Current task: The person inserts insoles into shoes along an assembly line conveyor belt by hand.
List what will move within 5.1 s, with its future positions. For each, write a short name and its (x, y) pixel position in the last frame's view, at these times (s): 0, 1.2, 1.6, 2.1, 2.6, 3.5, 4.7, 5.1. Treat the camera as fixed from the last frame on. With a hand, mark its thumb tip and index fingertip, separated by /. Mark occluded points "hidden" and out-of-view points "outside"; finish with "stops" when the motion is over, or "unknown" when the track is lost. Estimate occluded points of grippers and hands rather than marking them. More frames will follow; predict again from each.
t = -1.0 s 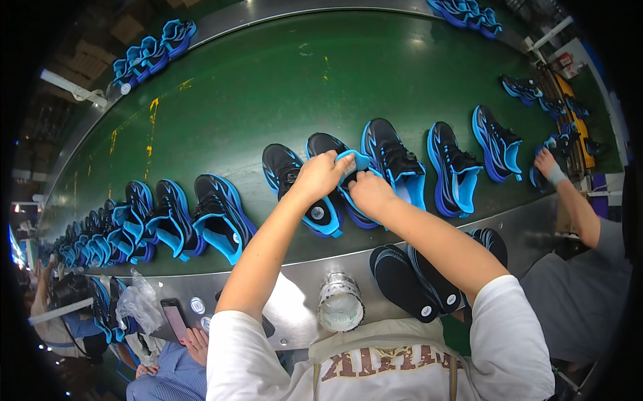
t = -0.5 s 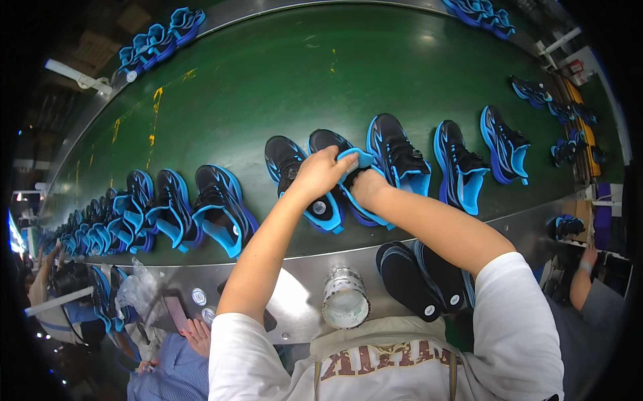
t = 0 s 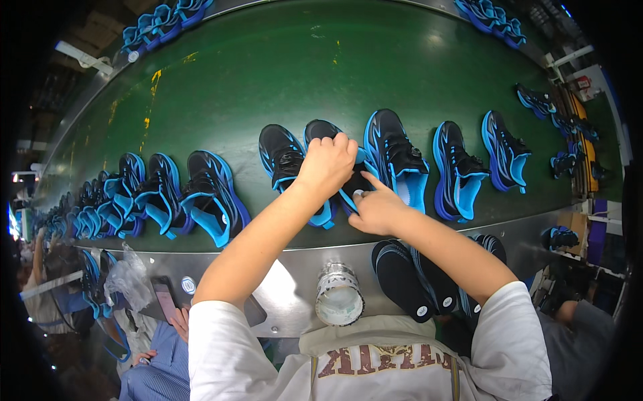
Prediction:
black and blue sneaker: (396, 159) (403, 167) (403, 168) (403, 169) (409, 170) (402, 169) (421, 169) (424, 164)
black insole with white sticker: (403, 280) (417, 279) (484, 212) (439, 184) (428, 180) (416, 170) (440, 175) (440, 175)
black insole with white sticker: (436, 280) (436, 280) (436, 280) (436, 280) (436, 280) (436, 280) (436, 280) (463, 262)
left hand: (347, 168)/(343, 151) (410, 175)/(399, 162) (412, 145)/(395, 148) (413, 143)/(399, 146) (423, 147)/(404, 145) (419, 146)/(405, 152) (407, 165)/(407, 158) (420, 124)/(426, 135)
right hand: (354, 216)/(369, 211) (414, 314)/(429, 298) (476, 237)/(480, 237) (440, 202)/(439, 199) (426, 198)/(431, 186) (408, 184)/(410, 178) (441, 220)/(441, 206) (469, 290)/(479, 273)

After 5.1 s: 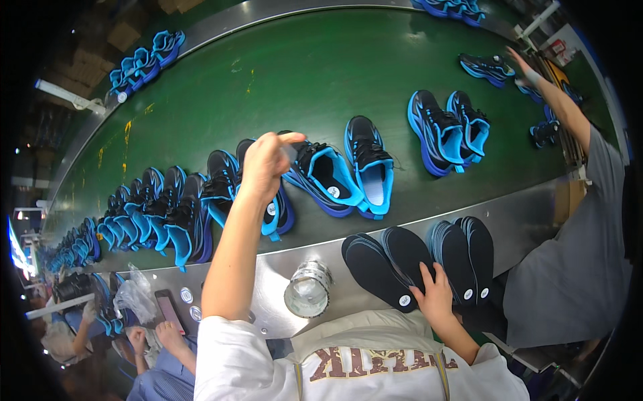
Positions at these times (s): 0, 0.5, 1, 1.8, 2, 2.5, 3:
black and blue sneaker: (369, 165) (368, 167) (390, 158) stops
black insole with white sticker: (410, 257) (425, 256) (441, 177) (400, 159) (397, 157) (391, 162) (404, 158)
left hand: (279, 134)/(288, 142) (374, 164)/(364, 143) (398, 133)/(376, 141) (394, 130)/(378, 149) (394, 133)/(378, 151) (387, 132)/(374, 139) (387, 156)/(382, 141)
right hand: (415, 287)/(424, 267) (440, 288)/(447, 273) (447, 190)/(449, 191) (410, 185)/(409, 182) (401, 175)/(400, 173) (399, 179)/(399, 178) (408, 191)/(409, 181)

